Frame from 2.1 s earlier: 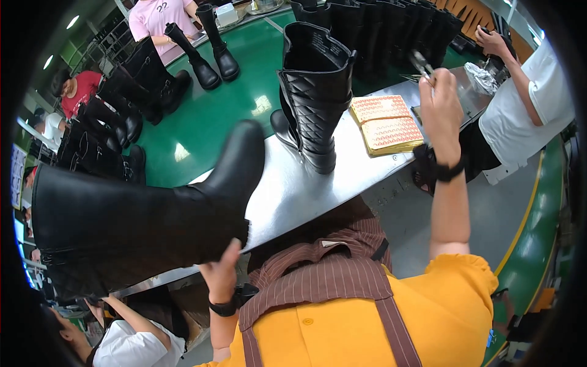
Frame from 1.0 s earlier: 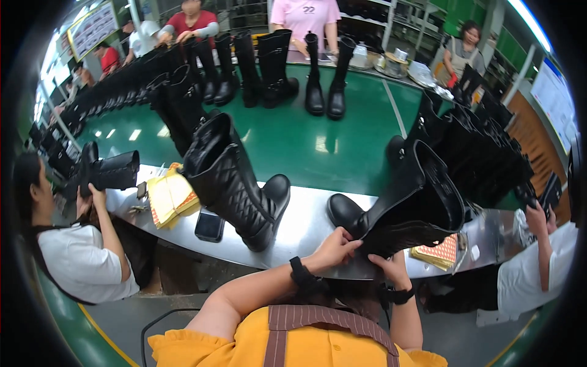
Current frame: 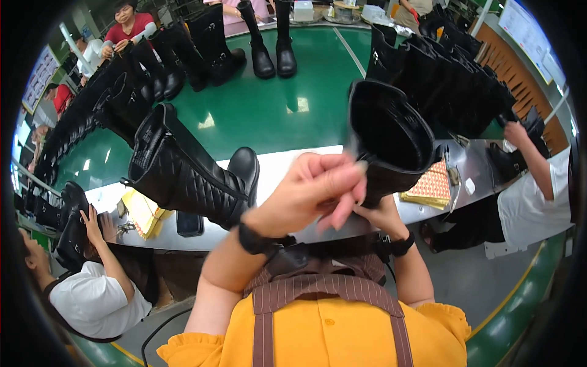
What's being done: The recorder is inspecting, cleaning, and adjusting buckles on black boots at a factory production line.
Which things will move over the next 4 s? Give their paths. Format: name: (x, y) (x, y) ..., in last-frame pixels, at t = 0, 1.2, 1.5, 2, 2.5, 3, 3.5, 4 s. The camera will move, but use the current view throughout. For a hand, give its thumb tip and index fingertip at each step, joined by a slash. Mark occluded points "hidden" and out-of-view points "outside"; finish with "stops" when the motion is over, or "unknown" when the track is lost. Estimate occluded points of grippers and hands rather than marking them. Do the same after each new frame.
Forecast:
black quilted tall boot: (191, 176) (255, 219) (288, 236) (270, 135) (248, 135) (250, 125) (272, 147) (304, 70)
black quilted tall boot: (385, 147) (371, 195) (373, 224) (339, 120) (314, 118) (318, 110) (339, 154) (336, 97)
left hand: (356, 173)/(355, 196) (290, 204)/(280, 189) (256, 187)/(264, 169) (253, 184)/(278, 176) (235, 186)/(257, 175) (243, 189)/(257, 177) (245, 192)/(271, 182) (237, 173)/(257, 169)
right hand: (354, 206)/(356, 187) (316, 198)/(323, 188) (349, 176)/(345, 152) (347, 174)/(321, 173) (349, 178)/(331, 173) (347, 181)/(329, 173) (320, 224)/(328, 165) (287, 110)/(297, 92)

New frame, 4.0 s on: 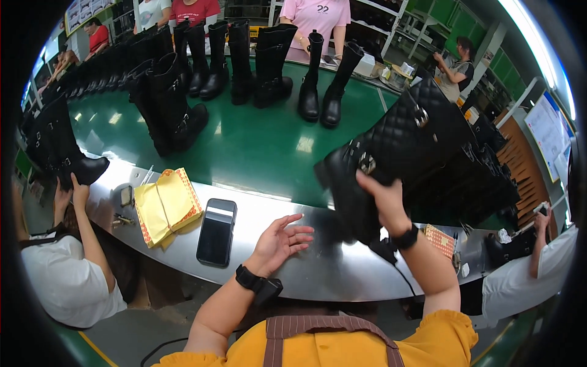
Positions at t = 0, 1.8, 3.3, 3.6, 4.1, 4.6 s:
black quilted tall boot: hidden (414, 164) (329, 211) (323, 209) (326, 204) (358, 223)
black quilted tall boot: hidden (432, 181) (444, 239) stops
left hand: (285, 218)/(304, 218) (283, 215)/(296, 217) (326, 266)/(313, 244) (324, 273)/(309, 249) (315, 266)/(312, 253) (317, 259)/(307, 240)
right hand: (362, 178)/(370, 162) (432, 146)/(443, 137) (399, 266)/(405, 262) (383, 288)/(387, 287) (325, 254)/(323, 268) (387, 231)/(371, 248)

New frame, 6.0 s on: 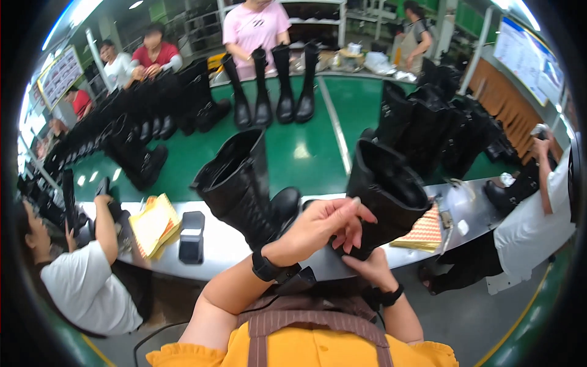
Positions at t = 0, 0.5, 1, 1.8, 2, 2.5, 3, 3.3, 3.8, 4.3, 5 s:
black quilted tall boot: (243, 195) (243, 195) (243, 195) (243, 195) (243, 195) (243, 195) (243, 195) (243, 195) (243, 195) (243, 195) (225, 198)
black quilted tall boot: (381, 202) (375, 202) (380, 203) (381, 200) (381, 200) (383, 209) (376, 217) (377, 218) (386, 213) (360, 211) (348, 218)
metal thread snips: hidden hidden hidden (439, 198) (440, 201) (465, 209) (404, 199) (400, 197) (490, 154) hidden hidden
left hand: (355, 209)/(367, 226) (299, 261)/(302, 263) (383, 169)/(378, 161) (351, 177)/(363, 129) (359, 178)/(372, 149) (366, 182)/(359, 179) (361, 193)/(358, 189) (361, 194)/(359, 190) (361, 192)/(358, 187) (299, 255)/(281, 254) (268, 232)/(263, 218)
right hand: (346, 258)/(351, 243) (347, 258)/(353, 239) (344, 257)/(353, 233) (438, 203)/(445, 198) (440, 203)/(446, 199) (460, 216)/(463, 209) (409, 212)/(429, 208) (405, 209)/(426, 208) (473, 155)/(488, 169) (444, 196)/(446, 188) (343, 255)/(340, 238)

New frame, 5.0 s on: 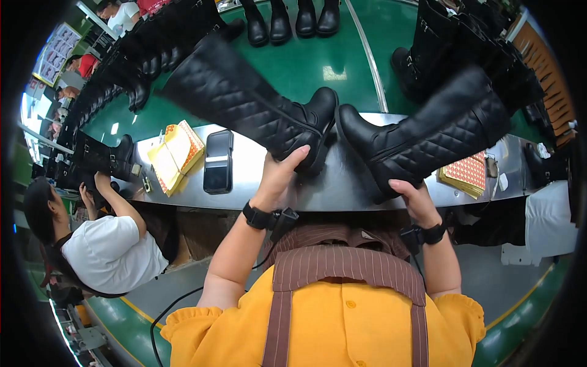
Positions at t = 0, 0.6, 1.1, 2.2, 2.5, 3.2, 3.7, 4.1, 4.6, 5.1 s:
black quilted tall boot: (257, 110) (247, 123) (363, 166) (326, 175) (320, 179) (323, 171) (289, 65) (277, 58) (285, 58) (271, 60)
black quilted tall boot: (422, 138) (440, 136) (397, 131) (363, 156) (353, 156) (367, 154) (359, 46) (312, 43) (323, 41) (306, 39)
left hand: (309, 151)/(303, 134) (318, 158)/(319, 138) (287, 105)/(316, 100) (283, 109)/(286, 89) (299, 82)/(273, 86) (268, 114)/(310, 112) (276, 111)/(304, 103) (261, 108)/(289, 99) (266, 110)/(294, 101) (262, 109)/(291, 96)
right hand: (393, 184)/(388, 164) (372, 171)/(371, 149) (377, 105)/(359, 99) (363, 111)/(346, 107) (357, 113)/(338, 106) (358, 110)/(340, 109) (362, 107)/(343, 105) (368, 104)/(348, 98) (368, 103)/(349, 99) (346, 119)/(348, 98)

